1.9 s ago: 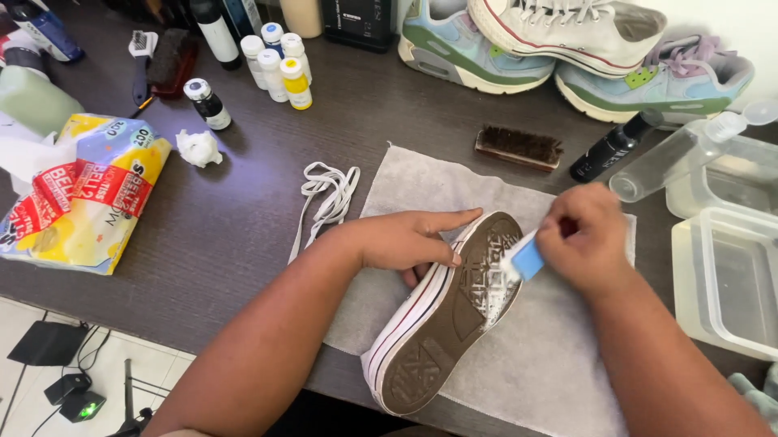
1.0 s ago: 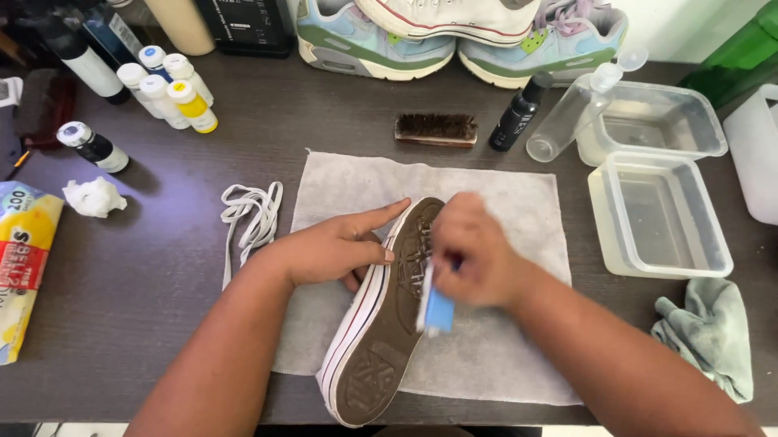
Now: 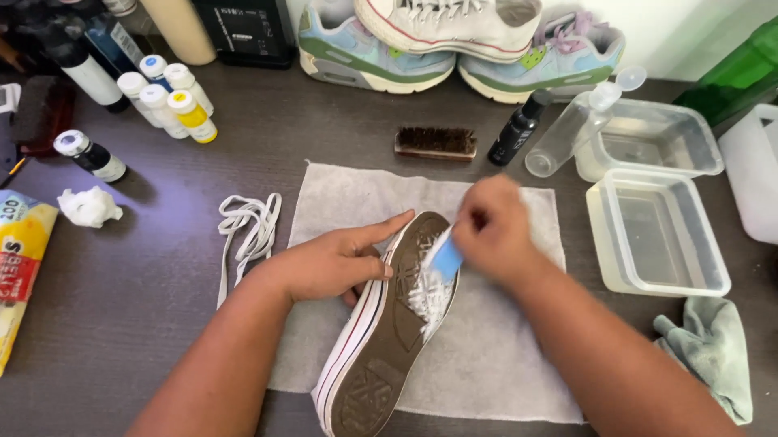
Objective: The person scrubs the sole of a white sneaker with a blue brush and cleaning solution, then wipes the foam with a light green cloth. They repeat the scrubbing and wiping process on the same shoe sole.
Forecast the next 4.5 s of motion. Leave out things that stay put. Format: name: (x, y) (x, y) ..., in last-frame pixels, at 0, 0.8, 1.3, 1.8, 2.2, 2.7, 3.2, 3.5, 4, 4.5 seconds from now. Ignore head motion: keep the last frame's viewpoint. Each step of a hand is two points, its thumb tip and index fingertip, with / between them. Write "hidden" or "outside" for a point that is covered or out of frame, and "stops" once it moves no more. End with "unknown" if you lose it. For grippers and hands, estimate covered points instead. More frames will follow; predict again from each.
blue scrub brush: (445, 257) (428, 320) (436, 282) (441, 243) (431, 255) (400, 324) (422, 264) (404, 295) (431, 225) (408, 247)
white sneaker with brown sole: (389, 325) (382, 327) (385, 327) (383, 327) (386, 328) (376, 334) (386, 329) (377, 334) (388, 326) (385, 334)
right hand: (457, 214)/(468, 222) (425, 270)/(442, 276) (432, 240)/(442, 239) (451, 205)/(462, 210) (441, 209)/(451, 215) (393, 268)/(410, 275) (423, 220)/(434, 223) (398, 245)/(413, 250) (444, 190)/(452, 192) (415, 206)/(425, 209)

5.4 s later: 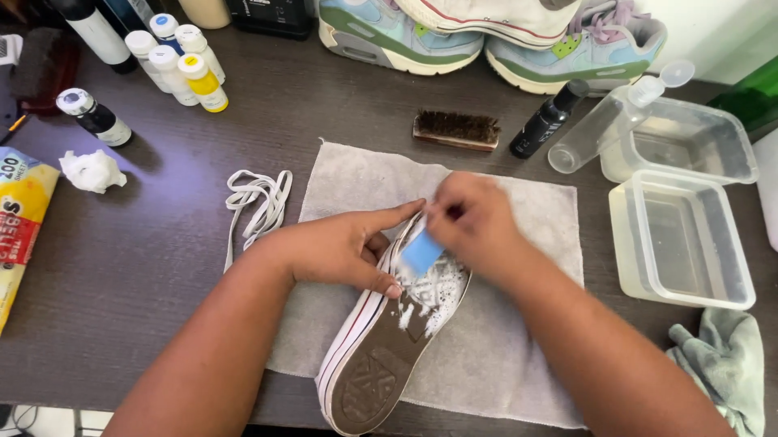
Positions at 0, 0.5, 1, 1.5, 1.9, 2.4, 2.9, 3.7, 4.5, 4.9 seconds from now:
blue scrub brush: (421, 254) (450, 208) (432, 296) (463, 274) (474, 260) (433, 330) (439, 311) (448, 251) (421, 292) (421, 291)
left hand: (396, 292)/(413, 206) (407, 297)/(428, 202) (396, 291)/(416, 206) (407, 296)/(428, 207) (411, 296)/(431, 206) (405, 293)/(423, 203) (393, 297)/(419, 205) (396, 301)/(423, 204) (385, 293)/(411, 203) (384, 294)/(411, 203)
right hand: (421, 212)/(438, 217) (468, 176)/(481, 187) (428, 245)/(452, 258) (461, 227)/(478, 236) (476, 212)/(495, 220) (429, 278)/(451, 282) (434, 258)/(451, 265) (450, 213)/(466, 224) (420, 233)/(445, 250) (421, 233)/(446, 249)

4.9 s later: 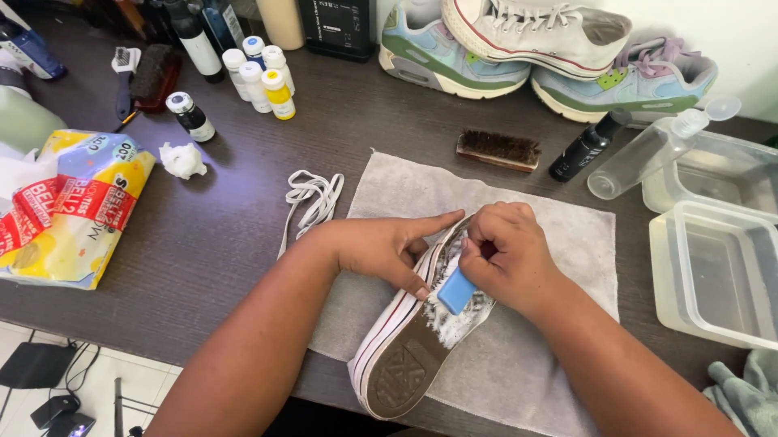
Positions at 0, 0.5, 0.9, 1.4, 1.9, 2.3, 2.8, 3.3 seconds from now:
blue scrub brush: (456, 291) (456, 291) (457, 291) (457, 290) (458, 288) (473, 273) (456, 288) (457, 278)
left hand: (419, 292)/(451, 212) (423, 293)/(453, 214) (423, 291)/(452, 215) (422, 293)/(451, 216) (424, 294)/(455, 215) (430, 300)/(461, 215) (422, 298)/(453, 213) (425, 320)/(452, 211)
right hand: (460, 237)/(482, 254) (461, 237)/(485, 256) (463, 237)/(485, 257) (463, 237)/(485, 258) (464, 235)/(484, 256) (478, 227)/(494, 241) (459, 239)/(476, 251) (463, 230)/(481, 243)

